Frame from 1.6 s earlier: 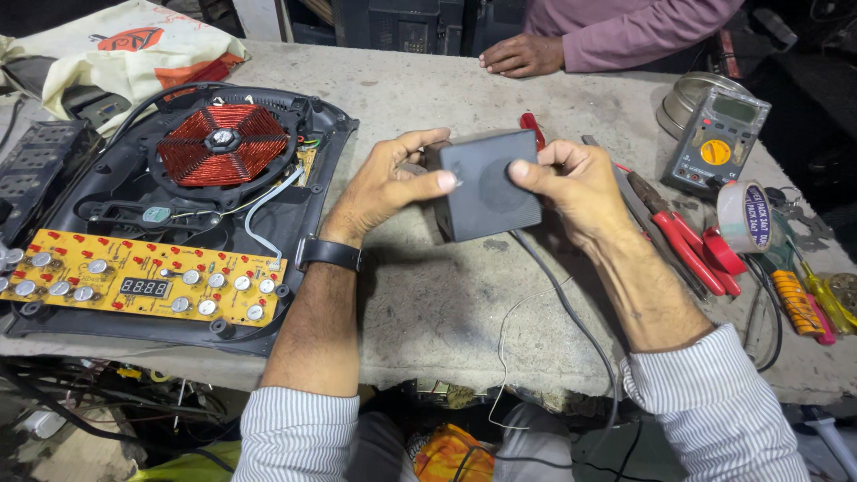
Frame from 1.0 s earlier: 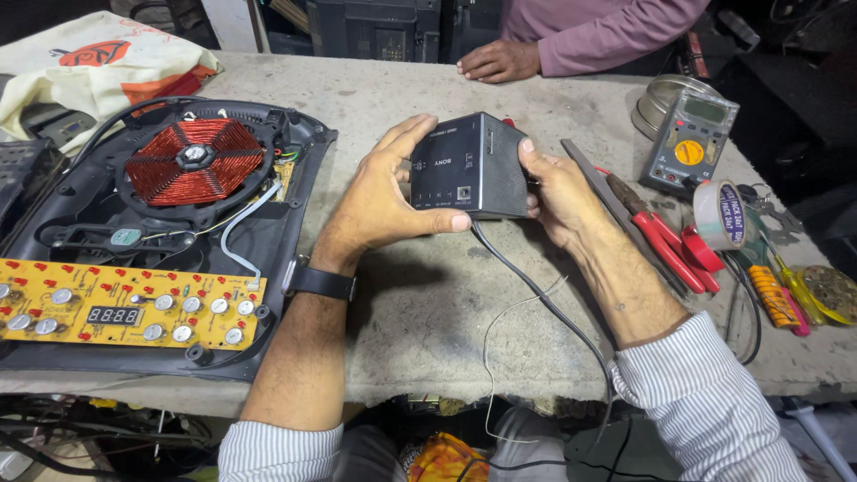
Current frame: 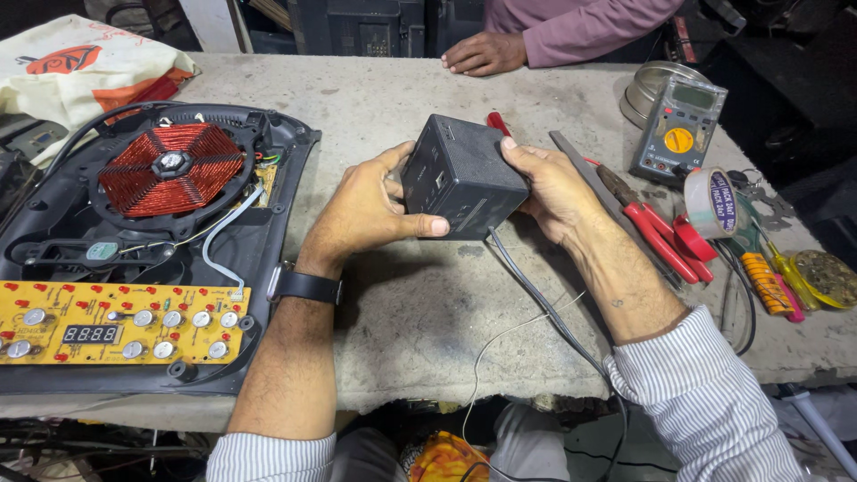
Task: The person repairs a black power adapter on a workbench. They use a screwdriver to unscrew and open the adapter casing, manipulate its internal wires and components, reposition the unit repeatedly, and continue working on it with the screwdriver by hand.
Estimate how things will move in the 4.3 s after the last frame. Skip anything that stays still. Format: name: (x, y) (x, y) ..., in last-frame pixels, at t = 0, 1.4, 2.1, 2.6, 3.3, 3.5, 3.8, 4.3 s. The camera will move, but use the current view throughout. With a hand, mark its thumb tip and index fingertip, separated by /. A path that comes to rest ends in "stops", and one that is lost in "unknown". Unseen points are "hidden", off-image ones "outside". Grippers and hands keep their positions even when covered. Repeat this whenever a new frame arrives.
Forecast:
black cube-shaped device with cord: (463, 177) (444, 171) (434, 182) (411, 185) (405, 202) (415, 215) (407, 214) (409, 220)
left hand: (443, 231)/(416, 145) (421, 232)/(398, 107) (414, 241)/(408, 110) (392, 253)/(369, 110) (387, 250)/(336, 114) (382, 260)/(370, 128) (406, 253)/(375, 155) (405, 262)/(393, 163)
right hand: (508, 139)/(488, 158) (494, 155)/(477, 149) (475, 179)/(483, 138) (441, 230)/(450, 134) (437, 249)/(436, 148) (466, 261)/(442, 149) (458, 252)/(448, 155) (452, 258)/(454, 171)

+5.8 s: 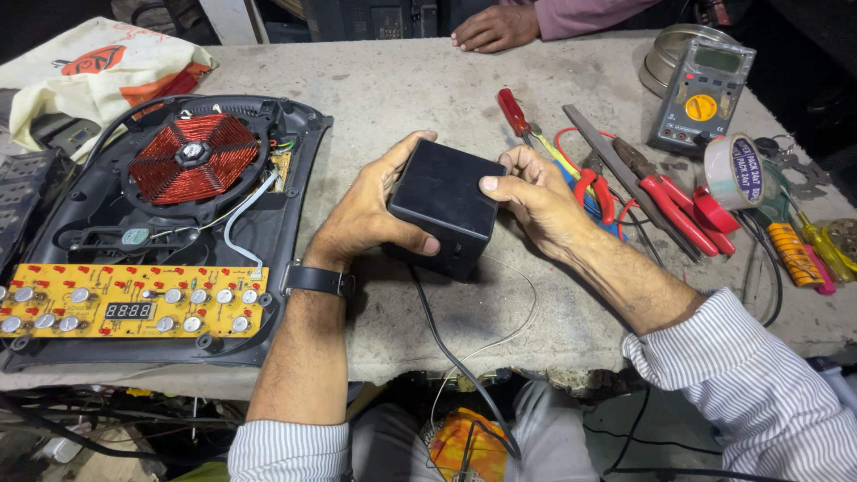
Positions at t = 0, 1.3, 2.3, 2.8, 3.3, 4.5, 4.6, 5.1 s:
black cube-shaped device with cord: (445, 206) (472, 196) (510, 222) (519, 242) (519, 245) (508, 237) (508, 235) (500, 232)
left hand: (426, 250)/(435, 139) (472, 250)/(446, 121) (505, 288)/(502, 154) (509, 294)/(512, 166) (518, 306)/(515, 168) (520, 324)/(506, 162) (519, 316)/(503, 159) (506, 291)/(511, 166)
right hand: (487, 183)/(498, 168) (499, 202)/(516, 137) (515, 295)/(522, 156) (497, 218)/(538, 175) (503, 212)/(540, 181) (499, 169)/(541, 162) (498, 168)/(539, 161) (506, 176)/(517, 162)

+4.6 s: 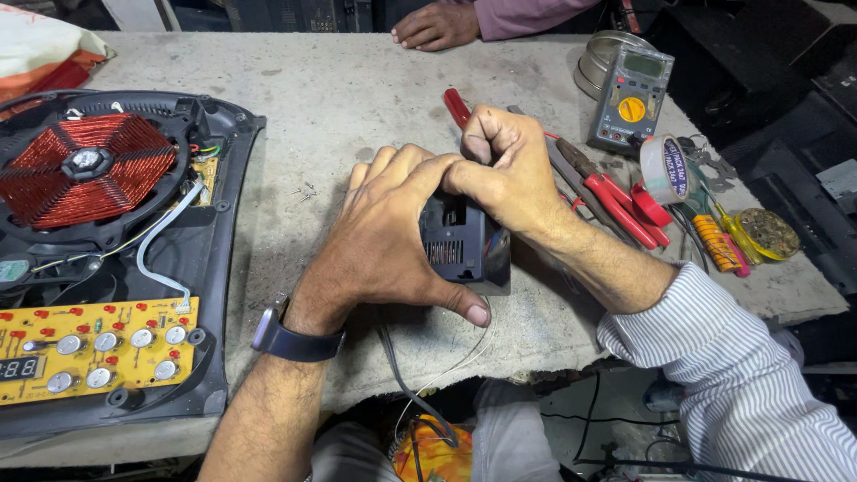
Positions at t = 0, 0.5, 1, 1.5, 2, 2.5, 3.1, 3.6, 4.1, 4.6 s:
black cube-shaped device with cord: (465, 241) (457, 239) (453, 245) (454, 248) (455, 245) (411, 202) (420, 161) (428, 153) (413, 161) (417, 168)
left hand: (482, 326)/(456, 163) (467, 300)/(463, 170) (468, 293)/(461, 189) (472, 289)/(467, 191) (466, 281)/(459, 192) (379, 153)/(395, 163) (351, 130)/(395, 151) (432, 227)/(362, 107) (431, 223)/(359, 126) (414, 240)/(368, 116)
right hand: (450, 171)/(490, 164) (460, 181)/(470, 166) (469, 210)/(477, 191) (472, 230)/(482, 222) (473, 227)/(486, 218) (478, 174)/(446, 96) (449, 199)/(429, 134) (471, 132)/(446, 165) (454, 153)/(454, 121) (443, 174)/(452, 104)

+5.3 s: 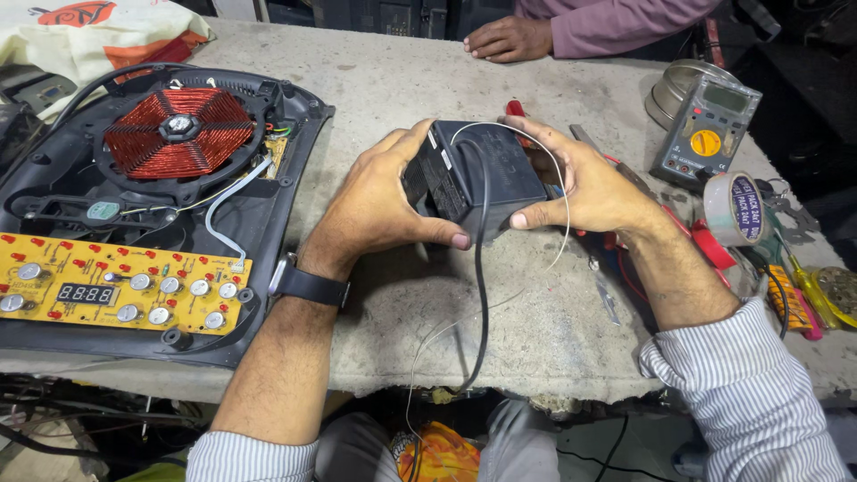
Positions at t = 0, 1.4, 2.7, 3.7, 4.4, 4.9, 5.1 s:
black cube-shaped device with cord: (474, 178) (478, 184) (451, 186) (447, 188) (442, 171) (447, 173) (452, 178)
left hand: (468, 248)/(437, 117) (440, 240)/(455, 118) (445, 254)/(421, 130) (427, 253)/(418, 137) (419, 201)/(404, 126) (432, 191)/(413, 126) (451, 212)/(416, 120)
right hand: (514, 230)/(505, 120) (519, 235)/(510, 125) (490, 187)/(471, 184) (493, 182)/(462, 191) (489, 183)/(486, 163) (483, 212)/(507, 122) (482, 222)/(510, 126)

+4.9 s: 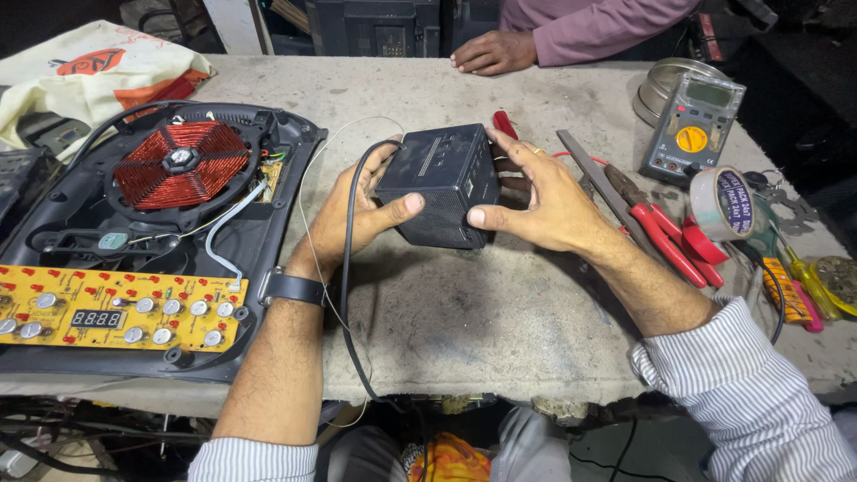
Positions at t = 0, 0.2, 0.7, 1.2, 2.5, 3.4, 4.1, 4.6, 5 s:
black cube-shaped device with cord: (438, 185) (443, 189) (447, 200) (448, 198) (447, 207) (444, 206) (447, 208) (443, 204) (438, 210)
left hand: (423, 203)/(403, 142) (441, 223)/(406, 136) (449, 242)/(410, 122) (451, 243)/(408, 117) (446, 251)/(398, 118) (433, 247)/(399, 122) (437, 248)/(413, 140) (432, 245)/(418, 143) (423, 228)/(412, 135)
right hand: (475, 220)/(494, 132) (474, 230)/(497, 135) (492, 242)/(502, 150) (498, 243)/(502, 149) (500, 236)/(488, 144) (477, 263)/(499, 224) (470, 246)/(491, 225) (445, 239)/(486, 226) (474, 263)/(493, 182)

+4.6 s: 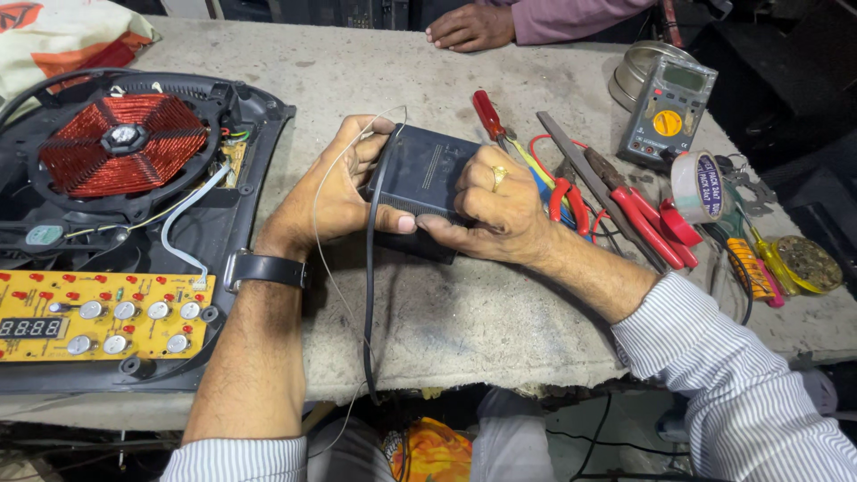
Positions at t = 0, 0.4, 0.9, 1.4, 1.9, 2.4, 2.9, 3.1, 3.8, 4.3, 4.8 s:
black cube-shaped device with cord: (423, 189) (418, 195) (414, 195) (414, 196) (407, 198) (399, 202) (398, 203) (403, 199) (412, 197) (425, 197) (424, 193)
left hand: (413, 233)/(395, 124) (403, 215)/(388, 115) (406, 195)/(398, 121) (395, 195)/(394, 122) (395, 194)/(387, 124) (373, 191)/(382, 129) (371, 193)/(383, 134) (372, 185)/(385, 133) (431, 124)/(406, 147) (431, 122)/(402, 123) (426, 123)/(403, 123)
right hand: (426, 225)/(468, 211) (455, 250)/(475, 166) (444, 255)/(468, 167) (436, 262)/(461, 172) (437, 196)/(463, 159) (441, 172)/(451, 185) (427, 173)/(443, 182) (435, 197)/(460, 170) (443, 268)/(460, 193) (440, 245)/(469, 187) (435, 237)/(473, 194)

